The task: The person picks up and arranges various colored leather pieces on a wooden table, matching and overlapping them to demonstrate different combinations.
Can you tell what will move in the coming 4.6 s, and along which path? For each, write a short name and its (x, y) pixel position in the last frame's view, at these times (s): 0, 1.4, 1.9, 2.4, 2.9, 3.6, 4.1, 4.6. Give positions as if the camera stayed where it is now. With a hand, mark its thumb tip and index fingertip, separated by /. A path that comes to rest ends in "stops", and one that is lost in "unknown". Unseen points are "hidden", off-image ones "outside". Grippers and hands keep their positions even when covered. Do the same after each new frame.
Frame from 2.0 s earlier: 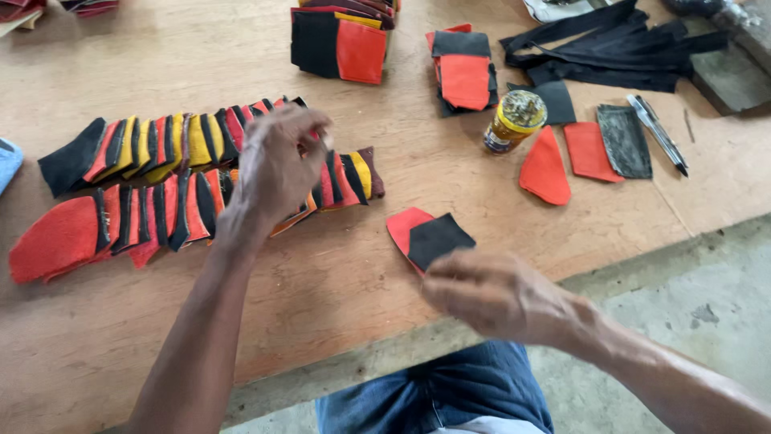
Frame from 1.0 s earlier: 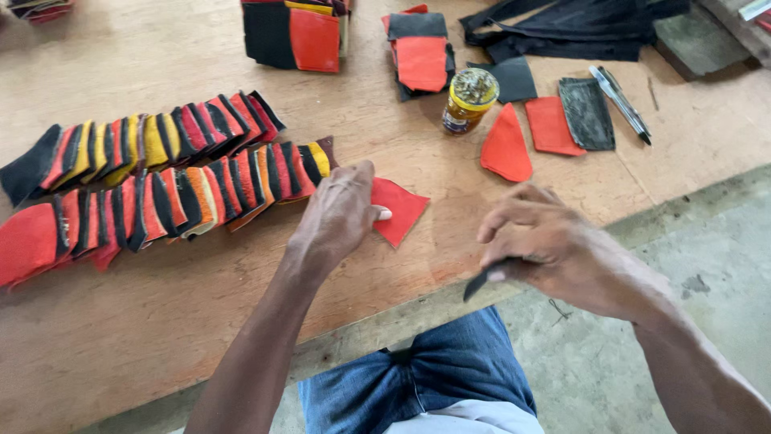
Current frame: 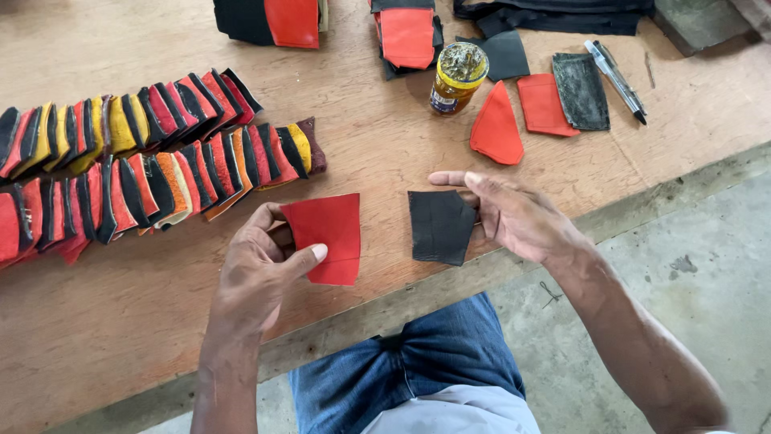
bright red leather piece: (328, 235) (340, 259) (328, 267) (332, 271) (315, 268) (334, 276) (326, 282) (313, 272)
black leather piece: (440, 225) (406, 243) (414, 237) (413, 243) hidden hidden (486, 345) (386, 245)
left hand: (323, 248)/(308, 215) (342, 253)/(327, 225) (328, 248)/(323, 218) (332, 243)/(347, 226) (317, 251)/(309, 229) (331, 254)/(324, 245) (321, 259)/(337, 225) (268, 198)/(336, 222)
right hand: (470, 177)/(433, 183) (435, 174)/(395, 200) (439, 174)/(401, 193) (421, 223)/(400, 205) (501, 335)/(464, 302) (507, 337)/(473, 305) (465, 285)/(433, 252) (427, 149)/(364, 189)

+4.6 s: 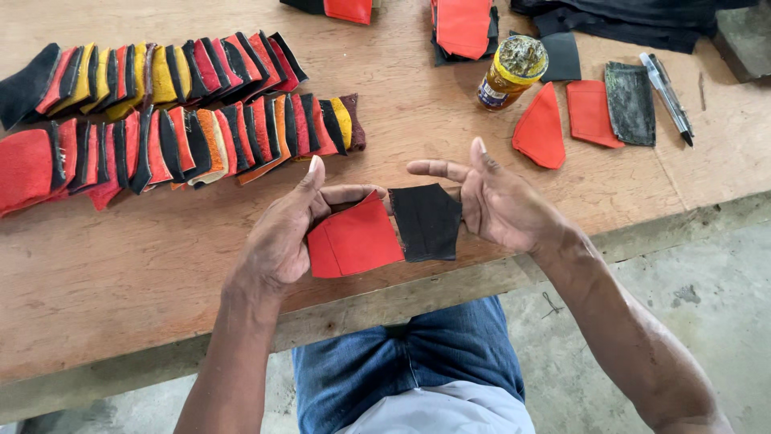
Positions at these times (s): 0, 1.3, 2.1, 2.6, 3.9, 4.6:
bright red leather piece: (354, 237) (357, 237) (364, 251) (364, 255) stops
black leather piece: (426, 222) (425, 221) (450, 225) (434, 233) (427, 237) (427, 238)
left hand: (315, 158)/(376, 193) (309, 155)/(372, 193) (371, 223)/(381, 205) (374, 227)/(386, 211) stops
right hand: (481, 131)/(409, 164) (479, 129)/(411, 172) (452, 204)/(432, 186) (430, 217)/(414, 201) (422, 223)/(406, 204) (420, 223)/(404, 206)

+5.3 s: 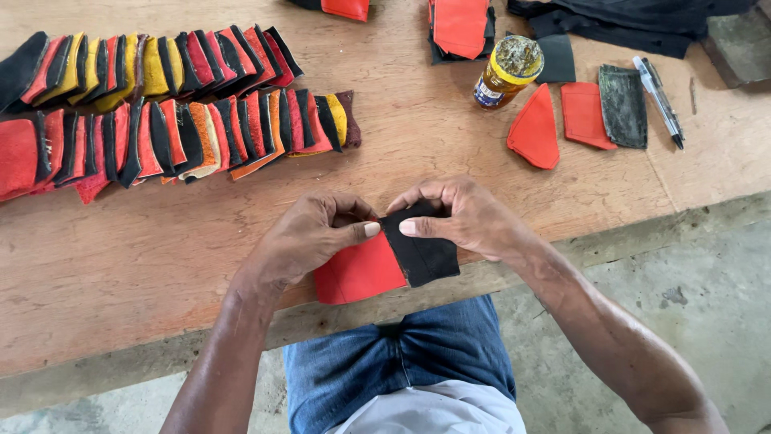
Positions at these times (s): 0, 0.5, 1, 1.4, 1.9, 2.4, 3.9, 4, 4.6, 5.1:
bright red leather piece: (360, 268) (362, 266) (365, 262) (362, 263) (357, 271) (359, 270) (395, 244) (411, 235) (447, 243) (454, 247)
black leather piece: (423, 245) (419, 241) (420, 238) (417, 240) (420, 243) (415, 242) (362, 172) (354, 187) (372, 221) (385, 238)
left hand: (378, 229)/(379, 228) (384, 229)/(380, 208) (378, 235)/(380, 199) (379, 238)/(381, 198) (380, 250)/(388, 195) (382, 247)/(378, 187) (367, 217)/(356, 181) (374, 225)/(362, 193) (380, 244)/(385, 208) (396, 230)/(393, 208)
right hand: (405, 229)/(391, 214) (397, 227)/(388, 211) (399, 222)/(391, 209) (398, 225)/(388, 211) (401, 239)/(385, 216) (397, 239)/(387, 211) (422, 214)/(427, 140) (405, 246)/(406, 181) (421, 248)/(415, 223) (426, 235)/(421, 218)

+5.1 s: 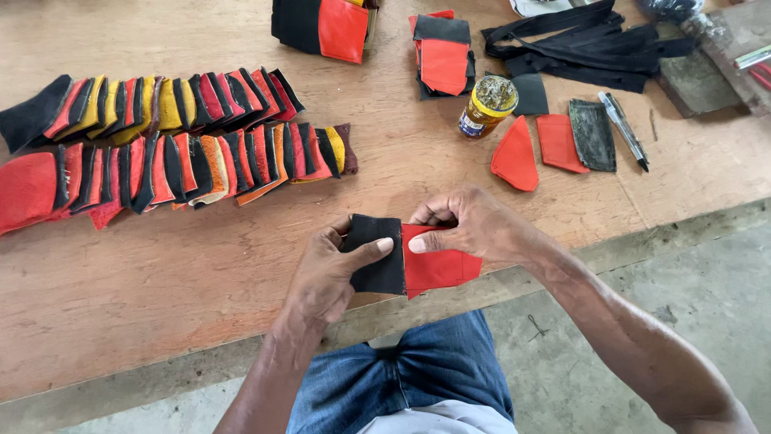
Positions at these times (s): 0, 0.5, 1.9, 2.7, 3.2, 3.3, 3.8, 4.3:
left hand: (386, 246)/(382, 227) (385, 236)/(380, 227) (385, 230)/(374, 217) (390, 235)/(391, 225) (398, 230)/(398, 232) (397, 239)/(398, 221) (397, 249)/(399, 213) (402, 250)/(395, 214)
right hand: (414, 250)/(408, 235) (415, 240)/(410, 223) (408, 224)/(408, 222) (410, 232)/(414, 229) (406, 237)/(407, 235) (409, 236)/(408, 229) (418, 256)/(420, 245) (414, 253)/(417, 238)

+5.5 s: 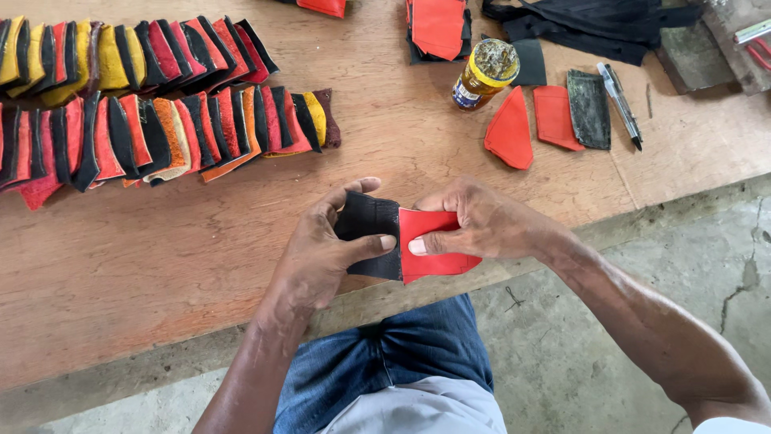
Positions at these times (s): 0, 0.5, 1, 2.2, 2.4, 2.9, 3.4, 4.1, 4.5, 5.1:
bright red leather piece: (437, 245) (437, 236) (438, 237) (431, 206) (426, 206) (427, 209) (421, 210) (423, 245) (438, 242) (420, 232)
black leather piece: (369, 235) (372, 222) (371, 215) (356, 204) (344, 209) (338, 212) (335, 215) (360, 220) (378, 212) (359, 199)
left hand: (393, 245)/(378, 187) (395, 244)/(381, 190) (395, 231)/(392, 203) (257, 173)/(356, 176) (239, 180)/(341, 176) (246, 178)/(344, 176) (246, 181)/(340, 179) (389, 215)/(388, 206) (420, 219)/(413, 205) (393, 243)/(375, 237)
right hand: (416, 253)/(417, 244) (419, 249)/(438, 235) (416, 238)/(424, 237) (502, 108)/(424, 169) (522, 99)/(432, 167) (511, 133)/(435, 169) (464, 185)/(435, 158) (408, 221)/(405, 211) (418, 203)/(422, 202) (400, 194)/(406, 197)

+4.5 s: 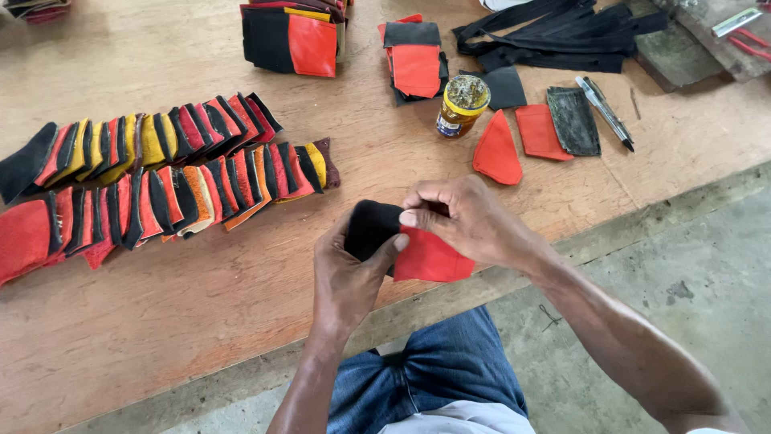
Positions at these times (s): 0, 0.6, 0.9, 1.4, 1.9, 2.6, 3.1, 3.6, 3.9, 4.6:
bright red leather piece: (431, 253) (417, 247) (396, 183) (317, 41) stops
black leather piece: (372, 233) (357, 223) (352, 169) (269, 31) stops
dark red leather piece: hidden (254, 108) (254, 108) (254, 108) (254, 108) (254, 108) (249, 92) (281, 64) (327, 197) (388, 236)
black leather piece: hidden (265, 105) (265, 105) (265, 105) (265, 105) (267, 94) (257, 86) (295, 41) (354, 187) (403, 213)
left hand: (407, 234)/(400, 223) (388, 259)/(373, 255) (358, 270)/(327, 226) (352, 276)/(342, 243) (345, 274)/(337, 240) (262, 122)/(237, 78) (264, 121)/(244, 89) (256, 124)/(253, 106) (254, 107)/(234, 79) (372, 246)/(374, 207)
right hand: (402, 220)/(408, 219) (389, 214)/(397, 216) (373, 165)/(382, 152) (298, 35)/(291, 5) (311, 101)/(310, 88) (270, 116)/(274, 101) (273, 97)/(256, 86) (316, 64)/(301, 46) (398, 186)/(384, 177) (439, 287)/(428, 286)

